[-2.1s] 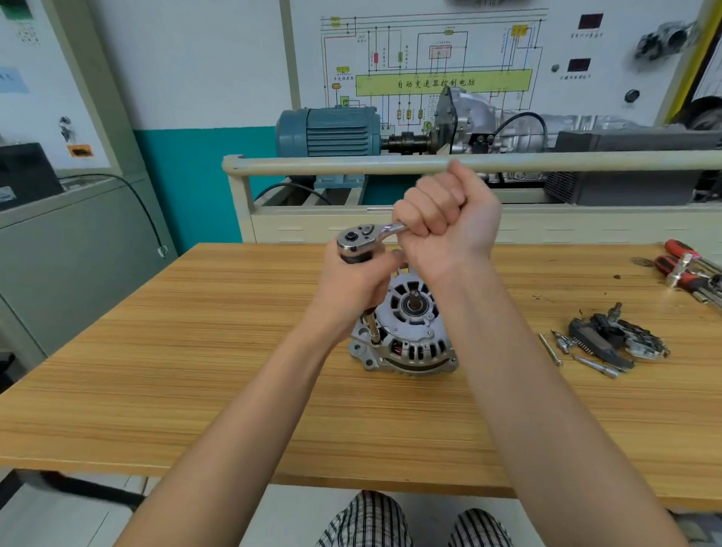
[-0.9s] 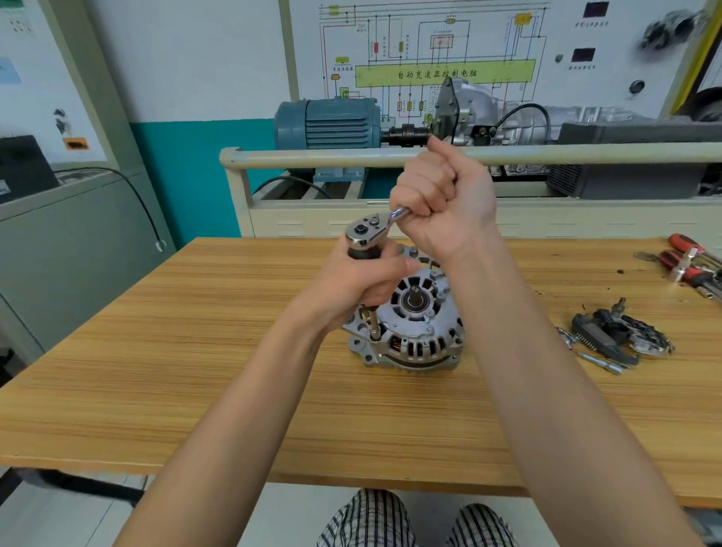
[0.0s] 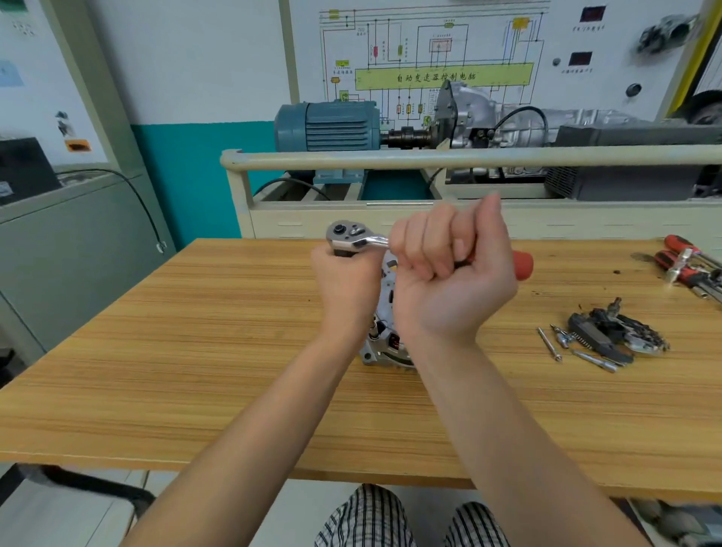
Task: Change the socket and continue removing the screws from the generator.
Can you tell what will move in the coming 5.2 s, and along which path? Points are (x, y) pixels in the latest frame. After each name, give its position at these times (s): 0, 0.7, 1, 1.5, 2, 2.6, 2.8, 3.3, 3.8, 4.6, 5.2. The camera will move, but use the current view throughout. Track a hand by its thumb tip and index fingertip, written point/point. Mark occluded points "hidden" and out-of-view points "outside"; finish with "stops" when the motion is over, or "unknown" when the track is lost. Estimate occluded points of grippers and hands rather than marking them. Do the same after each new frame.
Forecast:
red-handled ratchet wrench with socket extension: (362, 239) (358, 242) (368, 234) (354, 236) (349, 241) (353, 232) (334, 212) (289, 205) (337, 264) (346, 278) (371, 181)
silver generator (alternator): (404, 317) (404, 317) (404, 317) (404, 317) (404, 317) (404, 317) (404, 317) (404, 317) (396, 308) (407, 313) (420, 322)
left hand: (381, 253)/(365, 260) (378, 256)/(363, 263) (416, 279)/(378, 288) (389, 259)/(367, 271) (367, 249)/(356, 256) (373, 248)/(362, 258) (361, 220)/(346, 235) (310, 226)/(295, 235) (363, 288)/(342, 290) (373, 322)/(344, 312) (389, 201)/(375, 215)
right hand: (467, 191)/(457, 258) (462, 200)/(452, 270) (409, 145)/(439, 178) (444, 156)/(458, 212) (447, 199)/(440, 269) (449, 169)/(455, 224) (429, 137)/(438, 202) (363, 327)/(363, 325) (357, 325)/(360, 319) (395, 341)/(394, 336) (412, 291)/(417, 248)

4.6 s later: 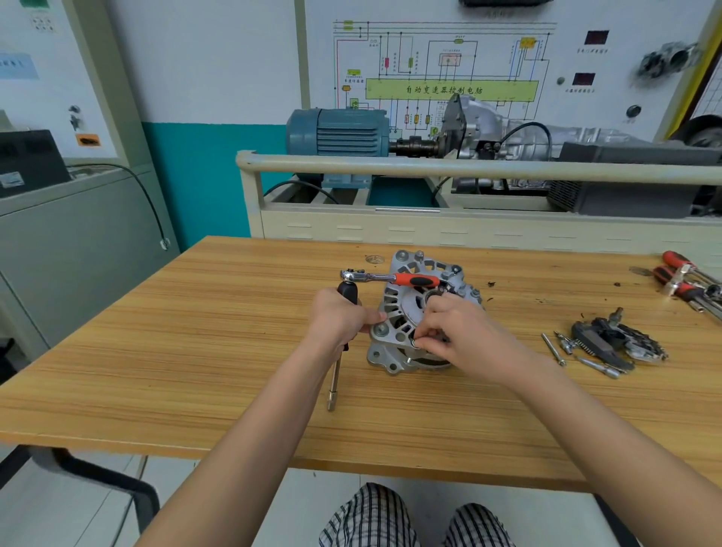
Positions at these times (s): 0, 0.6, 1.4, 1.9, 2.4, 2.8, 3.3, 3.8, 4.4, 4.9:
red-handled ratchet wrench with socket extension: (363, 276) (400, 184) (452, 225) (483, 271) (480, 244) (471, 263) (473, 246) (473, 242) (469, 242) (463, 249)
silver generator (alternator): (422, 312) (434, 321) stops
left hand: (388, 320)/(361, 310) (415, 204)/(404, 216) (451, 236)/(449, 253) (505, 304)/(480, 309) (495, 283)/(473, 300) (473, 273)/(455, 282) (490, 268)/(474, 283) (515, 289)/(487, 301) (496, 279)/(476, 293) (456, 262)/(455, 273)
right hand: (410, 339)/(408, 334) (434, 289)/(438, 249) (518, 221)/(500, 221) (611, 241)/(628, 297) (538, 182)/(576, 216) (610, 241)/(616, 306) (544, 180)/(579, 217) (489, 163)/(532, 192) (514, 168)/(551, 204) (598, 221)/(596, 280)

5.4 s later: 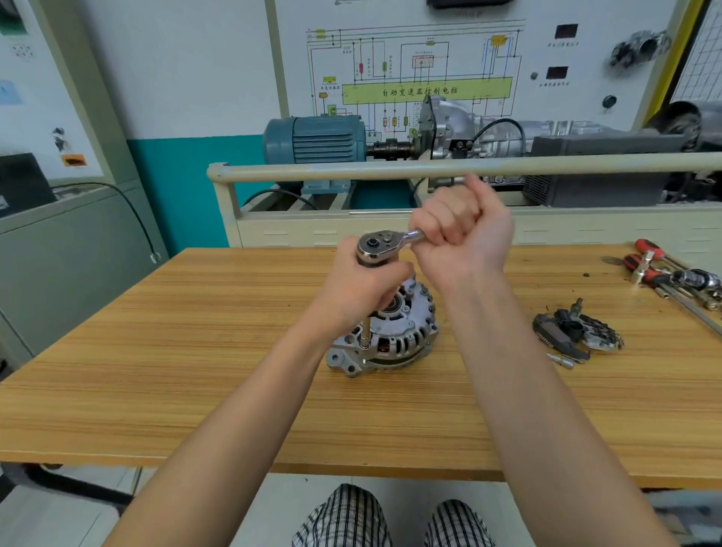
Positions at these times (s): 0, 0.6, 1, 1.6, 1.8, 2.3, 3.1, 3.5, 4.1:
red-handled ratchet wrench with socket extension: (388, 242) (385, 241) (384, 246) (378, 239) (373, 244) (380, 237) (379, 238) (372, 240) (370, 244)
left hand: (407, 268)/(385, 280) (425, 283)/(403, 299) (386, 262)/(378, 266) (410, 267)/(382, 282) (381, 254)/(369, 269) (423, 292)/(385, 297) (417, 290)/(394, 292) (385, 253)/(371, 261) (415, 290)/(382, 297)
right hand: (453, 178)/(475, 215) (398, 164)/(432, 188) (491, 227)/(478, 285) (413, 165)/(443, 195) (475, 201)/(477, 253) (390, 160)/(422, 181) (402, 165)/(431, 192) (476, 204)/(470, 256) (392, 159)/(423, 186)

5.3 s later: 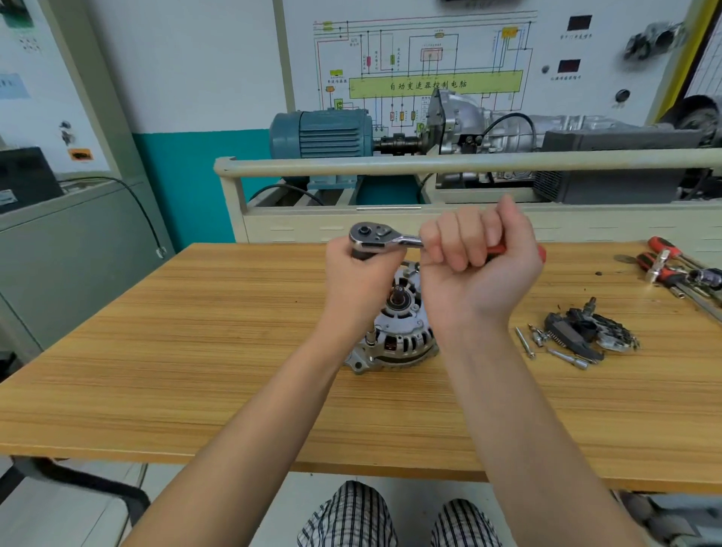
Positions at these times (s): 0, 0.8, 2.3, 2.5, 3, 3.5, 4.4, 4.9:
red-handled ratchet wrench with socket extension: (385, 238) (303, 233) (337, 255) (374, 210) (530, 221) (454, 189) (327, 238) (332, 215)
long silver screw: hidden hidden (376, 321) (459, 285) (564, 342) (562, 344) stops
left hand: (399, 252)/(379, 263) (313, 240)/(303, 250) (353, 272)/(338, 277) (392, 231)/(379, 237) (534, 239)/(531, 246) (463, 207)/(456, 216) (350, 257)/(342, 259) (350, 232)/(343, 240)
right hand: (484, 195)/(493, 243) (360, 344)/(367, 334) (394, 299)/(389, 299) (479, 272)/(477, 264) (588, 345)/(587, 343) (521, 296)/(520, 294) (405, 292)/(416, 258) (417, 266)/(425, 237)

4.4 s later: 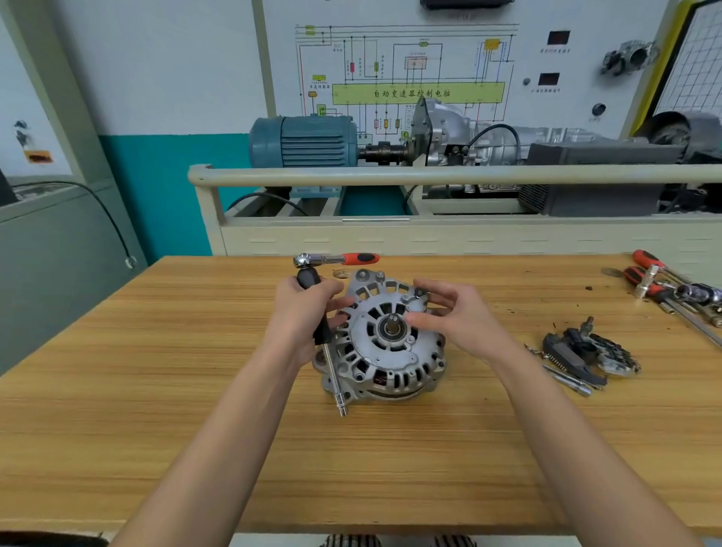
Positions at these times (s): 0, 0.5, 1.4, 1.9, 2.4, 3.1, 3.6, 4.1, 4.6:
red-handled ratchet wrench with socket extension: (316, 261) (323, 237) (369, 224) (393, 225) (444, 273) (575, 296) (615, 308) (575, 286) (596, 299)
silver generator (alternator): (384, 337) (397, 350) (413, 356) (411, 356) (436, 361) stops
left hand: (342, 282)/(333, 284) (343, 256)/(335, 266) (387, 235)/(381, 260) (404, 239)/(401, 268) (445, 280)/(439, 307) (596, 340)/(566, 361) (557, 313)/(569, 334) (588, 329)/(584, 348) (581, 324)/(564, 346)
right hand: (401, 319)/(412, 279) (416, 293)/(423, 258) (453, 311)/(446, 301) (445, 303)/(431, 297) (627, 178)/(651, 279) outside outside (646, 217)/(697, 267) outside

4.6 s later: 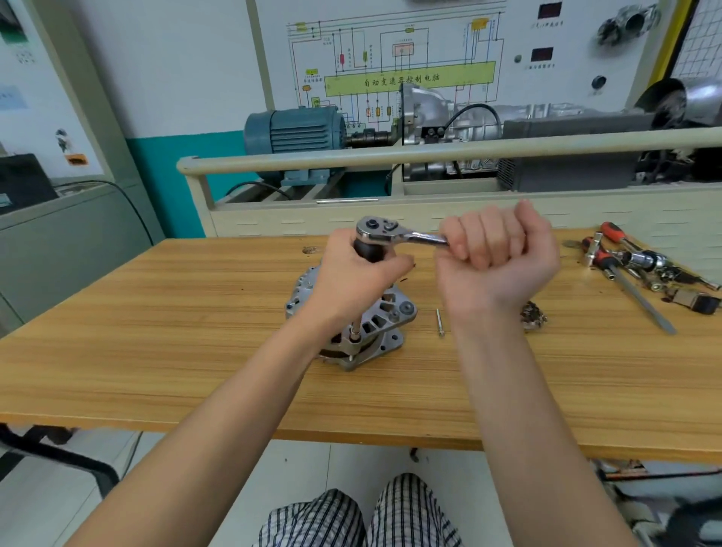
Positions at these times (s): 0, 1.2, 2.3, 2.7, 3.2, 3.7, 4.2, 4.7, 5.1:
red-handled ratchet wrench with socket extension: (390, 232) (399, 234) (324, 237) (334, 230) (321, 237) (318, 242) (330, 228) (337, 230) (316, 234)
left hand: (403, 259)/(383, 276) (405, 256)/(383, 272) (349, 251)/(331, 263) (375, 269)/(343, 283) (349, 263)/(331, 279) (340, 254)/(321, 267) (355, 250)/(334, 269) (371, 270)/(348, 284) (333, 251)/(317, 259)
right hand: (502, 200)/(516, 255) (498, 200)/(511, 247) (421, 239)/(410, 307) (381, 152)/(413, 184) (421, 182)/(437, 235) (425, 232)/(425, 292) (413, 168)/(433, 206) (407, 162)/(430, 197) (410, 226)/(410, 287)

